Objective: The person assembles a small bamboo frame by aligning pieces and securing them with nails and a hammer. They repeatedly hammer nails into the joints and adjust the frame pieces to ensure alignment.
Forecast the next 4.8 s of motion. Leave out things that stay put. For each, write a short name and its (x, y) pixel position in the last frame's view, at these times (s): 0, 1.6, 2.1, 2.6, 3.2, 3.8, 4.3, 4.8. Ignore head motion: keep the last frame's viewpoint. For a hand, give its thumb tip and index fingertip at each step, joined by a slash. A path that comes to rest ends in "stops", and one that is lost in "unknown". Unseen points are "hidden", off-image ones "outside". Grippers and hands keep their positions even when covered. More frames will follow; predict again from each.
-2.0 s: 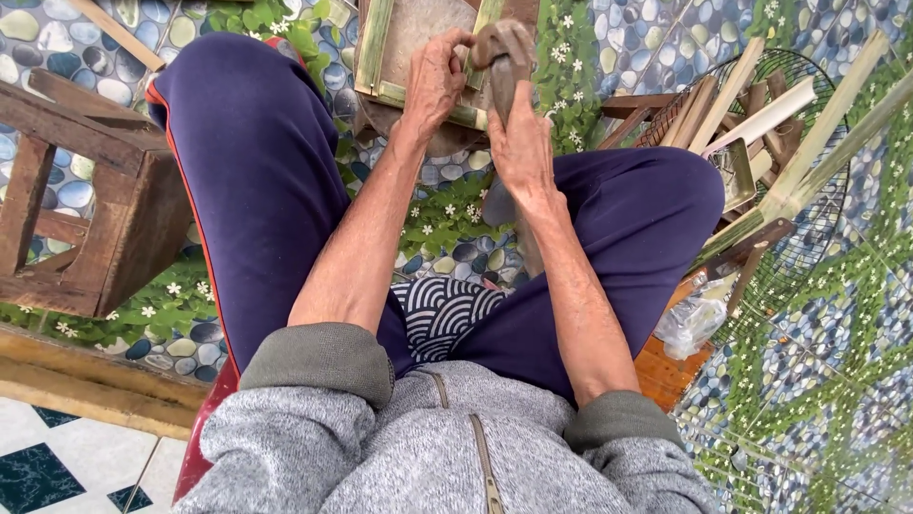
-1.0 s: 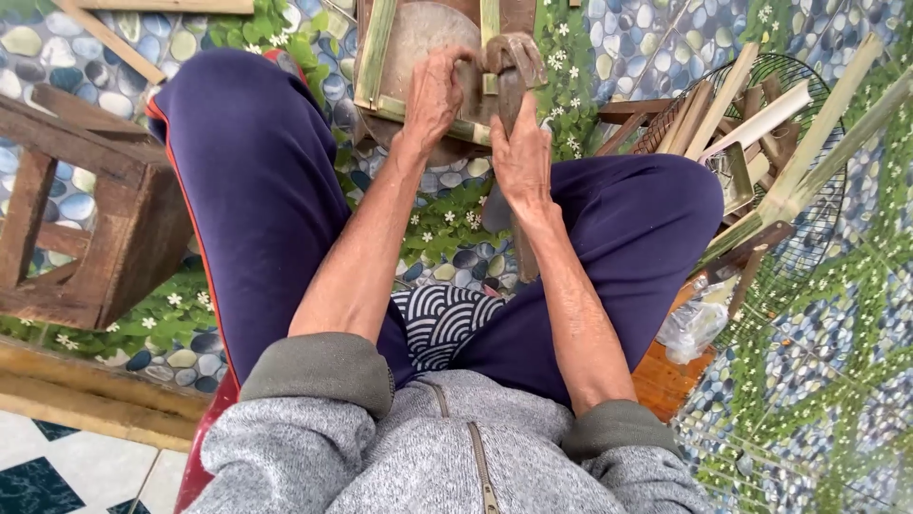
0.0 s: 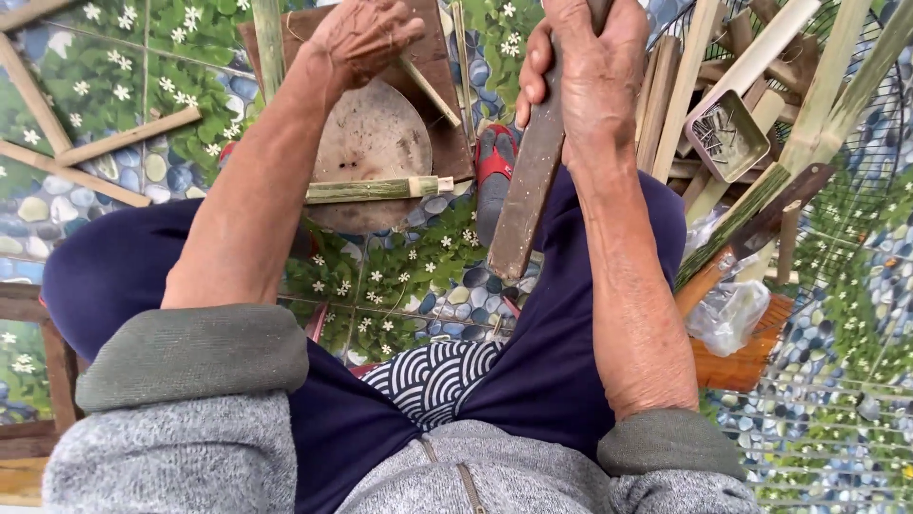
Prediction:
claw hammer with wooden handle: (549, 114) (539, 80) (515, 74) (494, 81) (521, 114) (517, 118) (518, 123) (553, 68)
green split bamboo strip: (422, 86) (399, 10) outside (295, 11) (266, 58) (279, 102) (317, 39) outside
partial green bamboo frame: (285, 100) (285, 100) (285, 100) (285, 100) (285, 100) (279, 116) (308, 74) (563, 36)
left hand: (372, 50)/(403, 27) (341, 59)/(356, 14) (285, 24)/outside unknown
right hand: outside/(544, 25) outside (515, 4)/outside outside (541, 21)/(518, 12) (540, 32)/(509, 28) (502, 36)/(494, 68) (535, 42)/outside

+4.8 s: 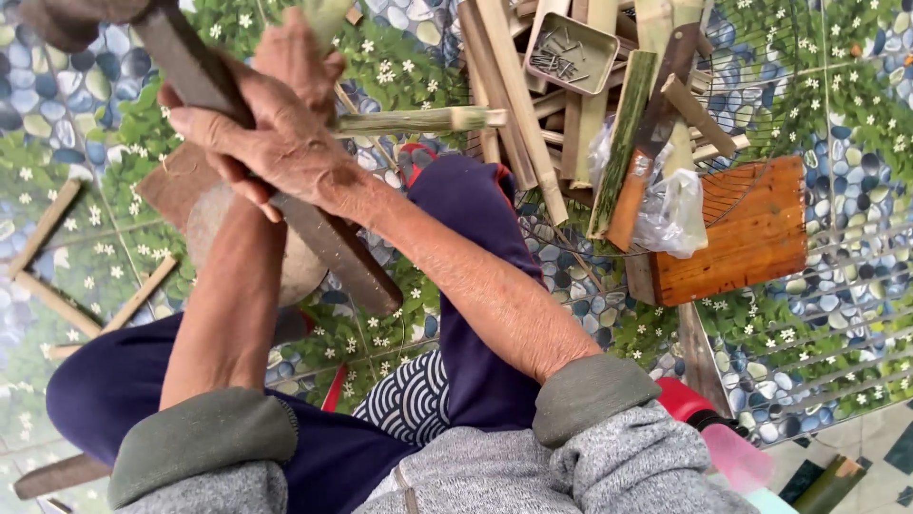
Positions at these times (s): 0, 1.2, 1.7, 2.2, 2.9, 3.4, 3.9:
claw hammer with wooden handle: (235, 128) (306, 190) (317, 238) (311, 233) (303, 232) stops
green split bamboo strip: (321, 29) (251, 232) (246, 273) (247, 269) (248, 263) (255, 259) (244, 269)
partial green bamboo frame: (325, 71) (432, 55) stops
left hand: (358, 61)/(317, 24) (278, 220)/(256, 222) (240, 272)/(230, 260) (265, 242)/(239, 225) (257, 238)/(240, 218) (261, 240)/(245, 210) (246, 246)/(240, 213)
right hand: (180, 128)/(162, 97) (229, 119)/(244, 157) (274, 237)/(287, 212) (276, 238)/(284, 195) (275, 234)/(268, 190) (278, 235)/(269, 192) (283, 232)/(280, 189)

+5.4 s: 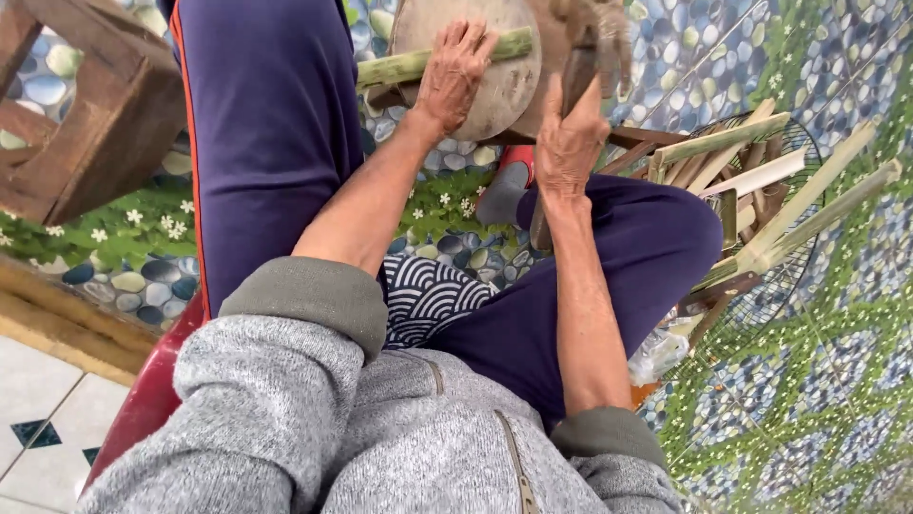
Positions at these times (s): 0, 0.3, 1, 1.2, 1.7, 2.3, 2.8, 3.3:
claw hammer with wooden handle: (573, 93) (544, 119) (560, 103) (545, 112) (514, 141) (520, 147) (514, 144) (629, 127)
left hand: (452, 72)/(490, 38) (459, 63)/(493, 34) (469, 60)/(492, 34) (476, 56)/(488, 46) (451, 72)/(454, 53) (471, 73)/(459, 56) (479, 70)/(460, 48) (439, 95)/(421, 70)
right hand: (553, 85)/(567, 82) (527, 94)/(562, 73) (547, 87)/(576, 81) (526, 95)/(548, 90) (502, 107)/(519, 94) (499, 122)/(524, 102) (499, 121)/(520, 115) (636, 77)/(630, 73)

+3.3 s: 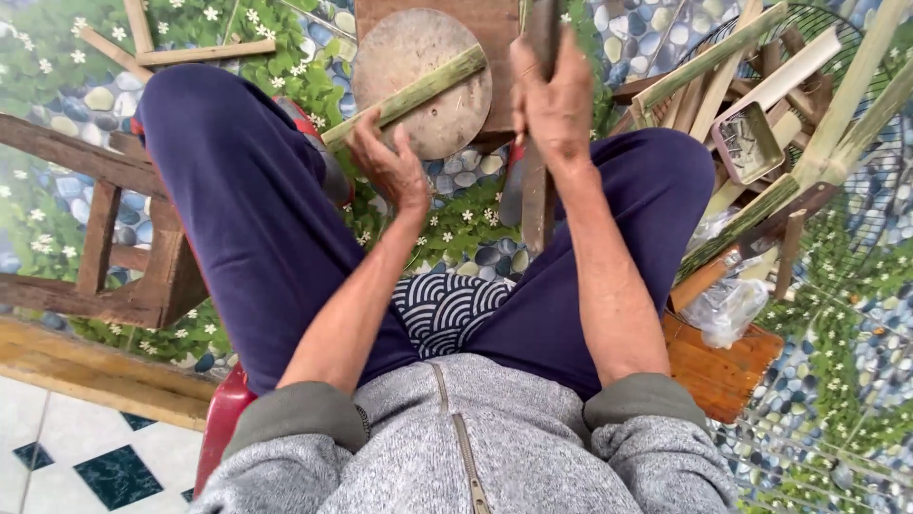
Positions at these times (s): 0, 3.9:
green split bamboo strip: (404, 99) (428, 24)
left hand: (398, 129)/(375, 114) outside
right hand: (517, 48)/(523, 46) (504, 36)/(509, 40)

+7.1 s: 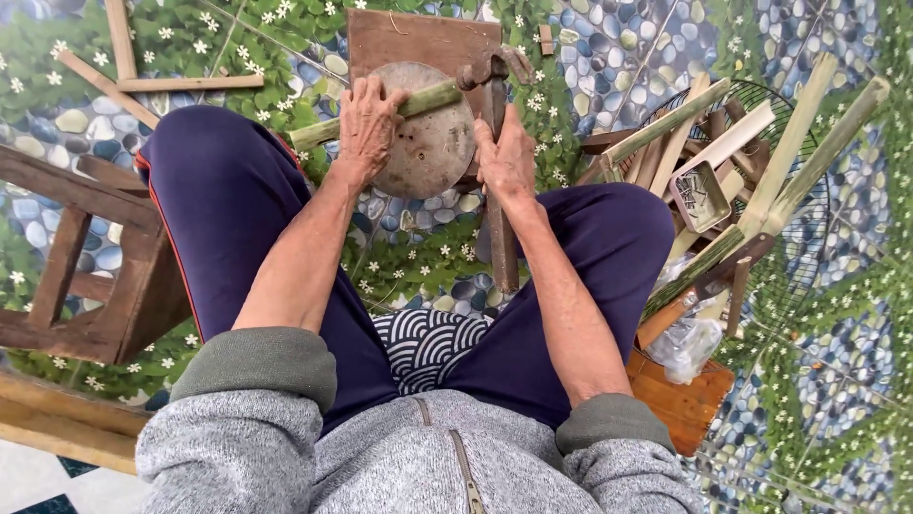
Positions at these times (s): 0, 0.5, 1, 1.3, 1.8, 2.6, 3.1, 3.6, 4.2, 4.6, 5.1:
claw hammer with wooden handle: (498, 154) (484, 146) (485, 152) (490, 134) (496, 120) (502, 114) (499, 116) (492, 115) (498, 124) (517, 150) (560, 132)
green split bamboo strip: (377, 114) (375, 113) (375, 117) (377, 115) (378, 116) (380, 114) (381, 117) (383, 115) (387, 117) (412, 103) (454, 81)
left hand: (390, 111)/(401, 95) (382, 109)/(398, 94) (387, 109)/(400, 93) (386, 110)/(401, 93) (386, 110)/(404, 92) (384, 109)/(402, 90) (389, 113)/(403, 93) (392, 117)/(405, 91) (389, 120)/(403, 93) (418, 102)/(418, 95) (464, 57)/(485, 51)
right hand: (478, 117)/(488, 116) (467, 121)/(486, 110) (467, 125)/(479, 127) (473, 109)/(506, 97) (480, 102)/(496, 85) (483, 92)/(503, 74) (476, 95)/(492, 90) (471, 101)/(490, 94) (473, 101)/(496, 99) (501, 108)/(505, 124) (554, 84)/(545, 96)

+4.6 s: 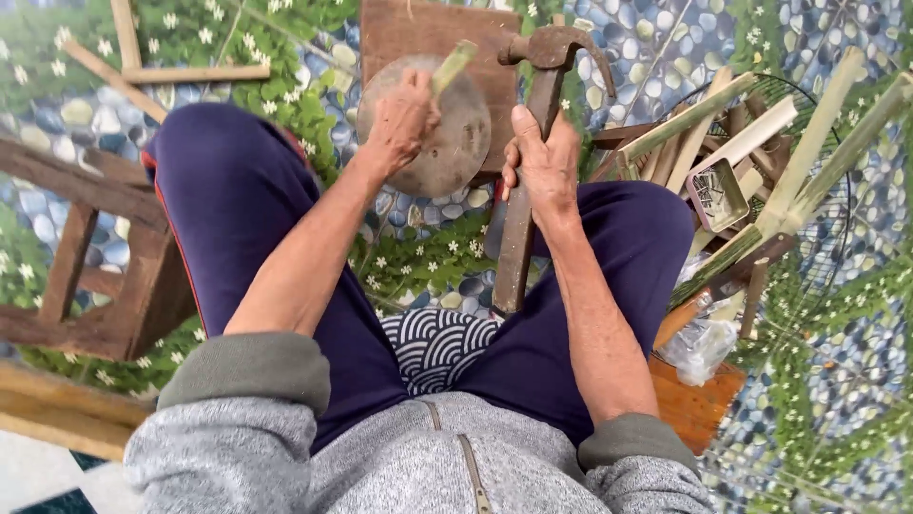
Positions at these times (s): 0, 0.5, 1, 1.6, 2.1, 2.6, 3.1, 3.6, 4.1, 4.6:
claw hammer with wooden handle: (532, 150) (577, 132) (579, 126) (561, 122) (503, 152) (507, 128) (513, 116) (515, 148) (497, 158) (486, 156)
green split bamboo strip: (421, 97) (472, 78) (479, 79) (465, 79) (397, 125) (397, 125) (395, 127) (399, 133) (432, 86) (480, 45)
left hand: (428, 96)/(427, 89) (480, 53)/(502, 46) (485, 51)/(510, 47) (470, 73)/(485, 57) (415, 125)/(416, 103) (417, 125)/(416, 101) (413, 126)/(415, 101) (415, 119)/(413, 107) (424, 74)/(424, 59) (462, 62)/(478, 31)
right hand: (517, 107)/(520, 122) (573, 82)/(563, 94) (575, 77)/(562, 87) (544, 93)/(561, 76) (480, 121)/(499, 126) (487, 101)/(499, 105) (493, 101)/(511, 89) (501, 113)/(527, 91) (481, 131)/(501, 106) (460, 146)/(471, 108)

